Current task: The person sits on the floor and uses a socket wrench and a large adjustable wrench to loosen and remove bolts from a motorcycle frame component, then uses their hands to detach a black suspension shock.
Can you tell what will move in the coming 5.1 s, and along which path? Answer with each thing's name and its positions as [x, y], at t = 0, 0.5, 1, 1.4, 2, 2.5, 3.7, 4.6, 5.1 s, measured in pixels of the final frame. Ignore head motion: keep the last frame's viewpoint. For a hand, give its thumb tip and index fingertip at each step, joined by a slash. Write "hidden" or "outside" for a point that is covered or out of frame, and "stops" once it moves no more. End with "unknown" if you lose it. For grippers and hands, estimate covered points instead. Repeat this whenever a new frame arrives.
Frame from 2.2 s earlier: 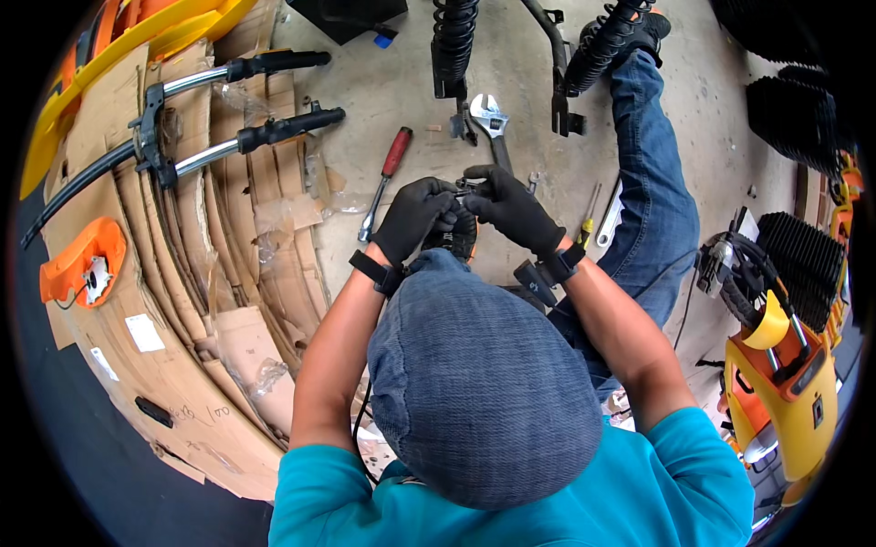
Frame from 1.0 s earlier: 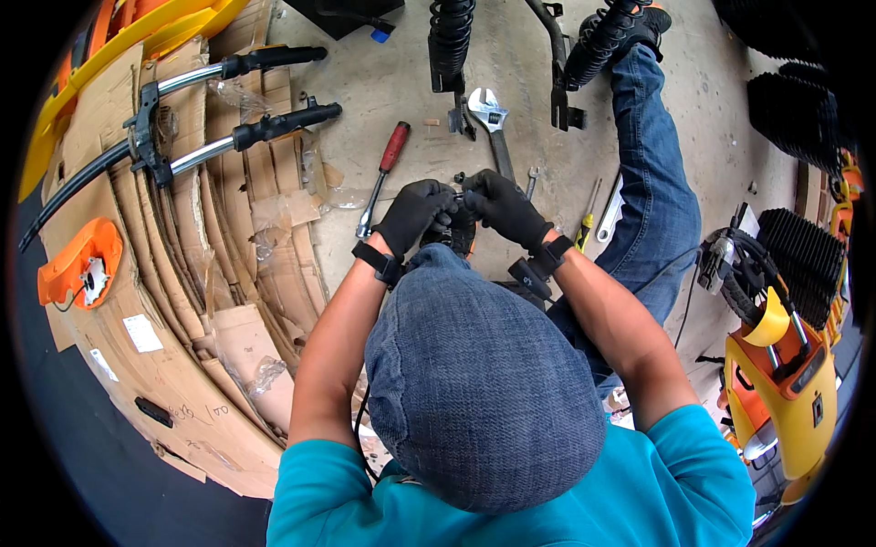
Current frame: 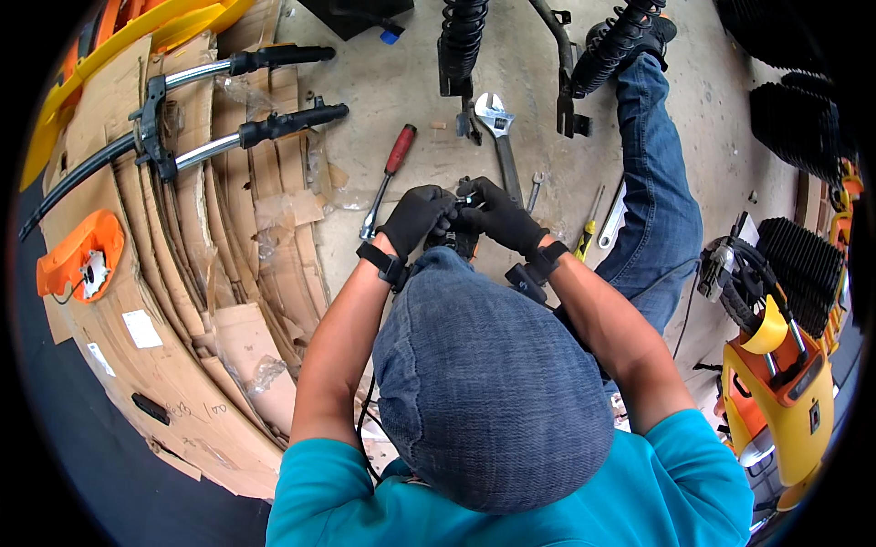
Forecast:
large adjustable wrench with dark handle: [505, 152] [505, 152] [505, 152] [505, 152] [505, 152] [505, 150] [575, 191] hidden [818, 223]
black bolt with nut: [463, 201] [445, 197] [460, 191] [469, 184] stops
left hand: [451, 202]/[456, 204] [442, 196]/[446, 194] [403, 176]/[393, 166] [384, 206]/[376, 196] [375, 211]/[370, 205] [378, 216]/[375, 219] [353, 252]/[348, 250] unknown
right hand: [466, 199]/[463, 200] [451, 199]/[453, 195] [465, 195]/[467, 199] [483, 178]/[487, 171] [515, 191]/[527, 187] [501, 205]/[519, 191] [546, 201]/[539, 204] unknown

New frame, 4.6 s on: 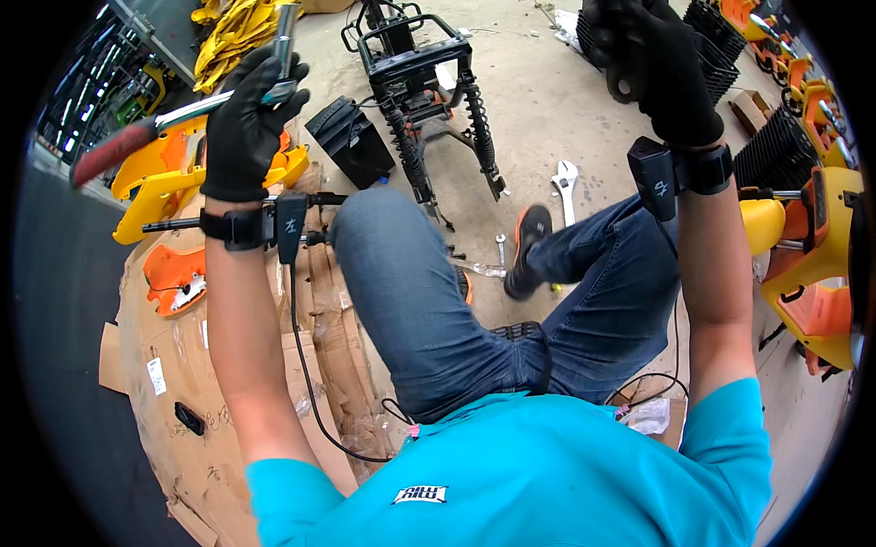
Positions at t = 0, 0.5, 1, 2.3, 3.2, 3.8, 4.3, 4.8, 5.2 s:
red-handled ratchet socket wrench: [167, 120] [318, 67] [372, 89] [477, 209] [538, 179] [560, 154] [552, 151] [565, 164] [570, 172]
large adjustable wrench with dark handle: [613, 21] [550, 79] [533, 136] [466, 252] [466, 252] [475, 241] [482, 237] [487, 216] [486, 197]
left hand: [263, 74]/[275, 54] [400, 87]/[402, 80] [441, 141]/[447, 113] [444, 228]/[438, 226] [461, 234]/[454, 231] [481, 266]/[467, 261] [484, 260]/[469, 254] [484, 230]/[479, 226] [473, 209]/[475, 208]
right hand: outside [538, 94]/[538, 102] [530, 155]/[533, 162] [458, 242]/[455, 234] [518, 181]/[524, 184] [548, 143]/[546, 150] [544, 141]/[543, 149] [556, 151]/[554, 160] [558, 157]/[558, 167]

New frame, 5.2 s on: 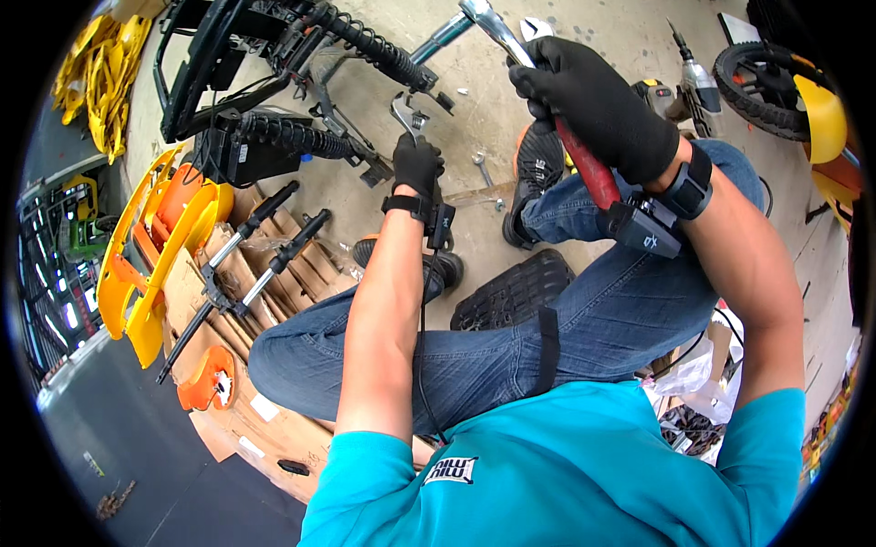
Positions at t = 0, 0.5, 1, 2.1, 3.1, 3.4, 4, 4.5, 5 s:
red-handled ratchet socket wrench: [547, 98] [540, 107] [538, 110] [537, 110] [507, 32] [508, 96] [511, 95] [505, 83] [505, 97]
large adjustable wrench with dark handle: [426, 167] [441, 166] [438, 166] [411, 147] [423, 157] [443, 143] stops
left hand: [427, 141]/[429, 136] [436, 135]/[437, 132] [435, 136]/[435, 131] [415, 124]/[419, 122] [438, 138]/[430, 125] [455, 138]/[439, 125] [456, 146]/[434, 130] stops
right hand: [517, 77]/[523, 87] [506, 80]/[522, 95] [505, 83]/[522, 97] [509, 82]/[517, 90] [485, 12]/[486, 25] [495, 85]/[490, 90] [496, 82]/[486, 85] [489, 76]/[487, 83] [494, 89]/[488, 90]

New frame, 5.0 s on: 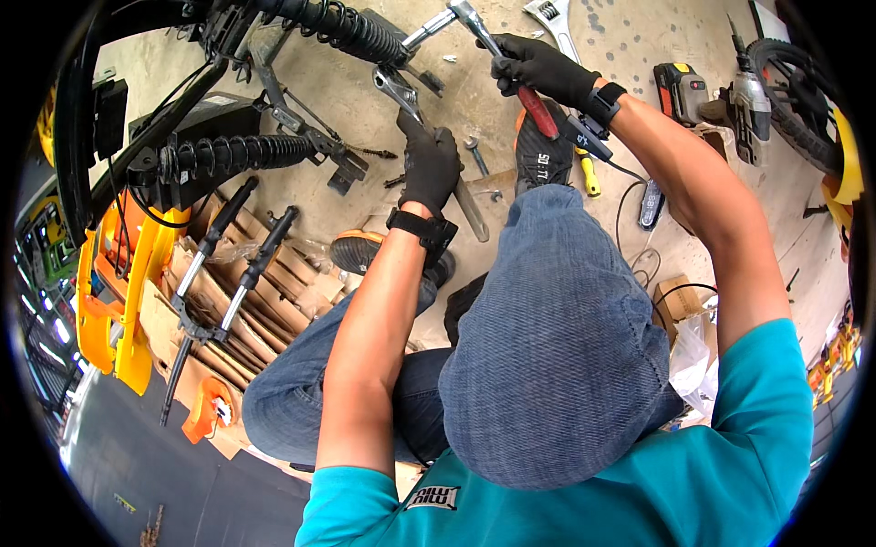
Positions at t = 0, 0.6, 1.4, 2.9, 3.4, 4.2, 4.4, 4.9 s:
red-handled ratchet socket wrench: [508, 70] [510, 68] [515, 67] [511, 64] [507, 57] [500, 48] [516, 72] [514, 62]
large adjustable wrench with dark handle: [438, 153] [439, 153] [435, 157] [414, 156] [438, 146] [434, 151] [439, 156] [419, 153]
left hand: [448, 134]/[422, 118] [449, 134]/[423, 118] [442, 133]/[418, 111] [421, 119]/[419, 116] [442, 133]/[408, 110] [439, 139]/[398, 111] [440, 134]/[414, 114] [422, 126]/[406, 113]
right hand: [494, 61]/[485, 59] [495, 60]/[485, 55] [499, 64]/[492, 62] [499, 69]/[498, 60] [489, 55]/[499, 61] [479, 42]/[494, 57] [500, 67]/[501, 63] [502, 61]/[503, 58]

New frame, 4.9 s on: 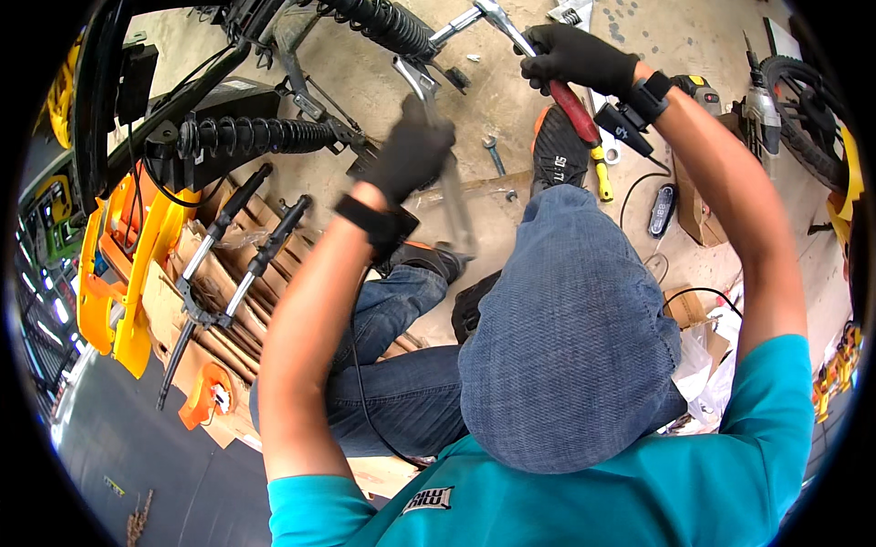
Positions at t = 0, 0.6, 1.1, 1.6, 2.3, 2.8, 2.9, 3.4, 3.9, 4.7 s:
red-handled ratchet socket wrench: [538, 66] [539, 64] [526, 49] [538, 66] [537, 66] [527, 45] [541, 68] stops
large adjustable wrench with dark handle: [441, 148] [379, 126] [452, 147] [378, 140] [354, 124] [453, 142] [454, 148] [421, 140] [421, 149] [443, 148]
left hand: [446, 121]/[430, 107] [401, 92]/[409, 97] [462, 134]/[422, 103] [405, 108]/[409, 104] [394, 90]/[404, 99] [465, 136]/[415, 106] [462, 135]/[420, 107] [436, 123]/[420, 108] [419, 120]/[416, 101] [449, 119]/[426, 103]
right hand: [526, 64]/[528, 61] [523, 64]/[524, 56] [512, 52]/[516, 45] [525, 64]/[528, 61] [527, 64]/[528, 57] [511, 46]/[534, 63] [522, 62]/[532, 64] [525, 61]/[534, 65] [530, 71]/[530, 65] [533, 69]/[534, 61]

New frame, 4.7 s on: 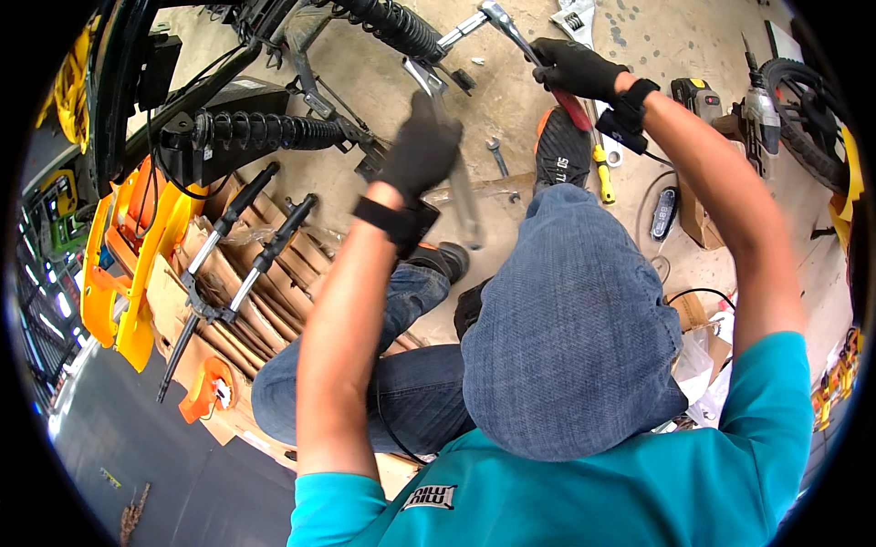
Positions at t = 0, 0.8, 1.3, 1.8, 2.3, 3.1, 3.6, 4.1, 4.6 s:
large adjustable wrench with dark handle: [449, 148] [454, 152] [445, 146] [442, 141] [460, 146] [430, 141] [449, 146] [444, 145] [460, 145]
left hand: [455, 119]/[433, 103] [461, 129]/[431, 102] [450, 134]/[423, 101] [449, 118]/[429, 104] [464, 142]/[424, 101] [433, 127]/[416, 107] [452, 131]/[424, 103] [447, 134]/[422, 98] [464, 126]/[429, 95]

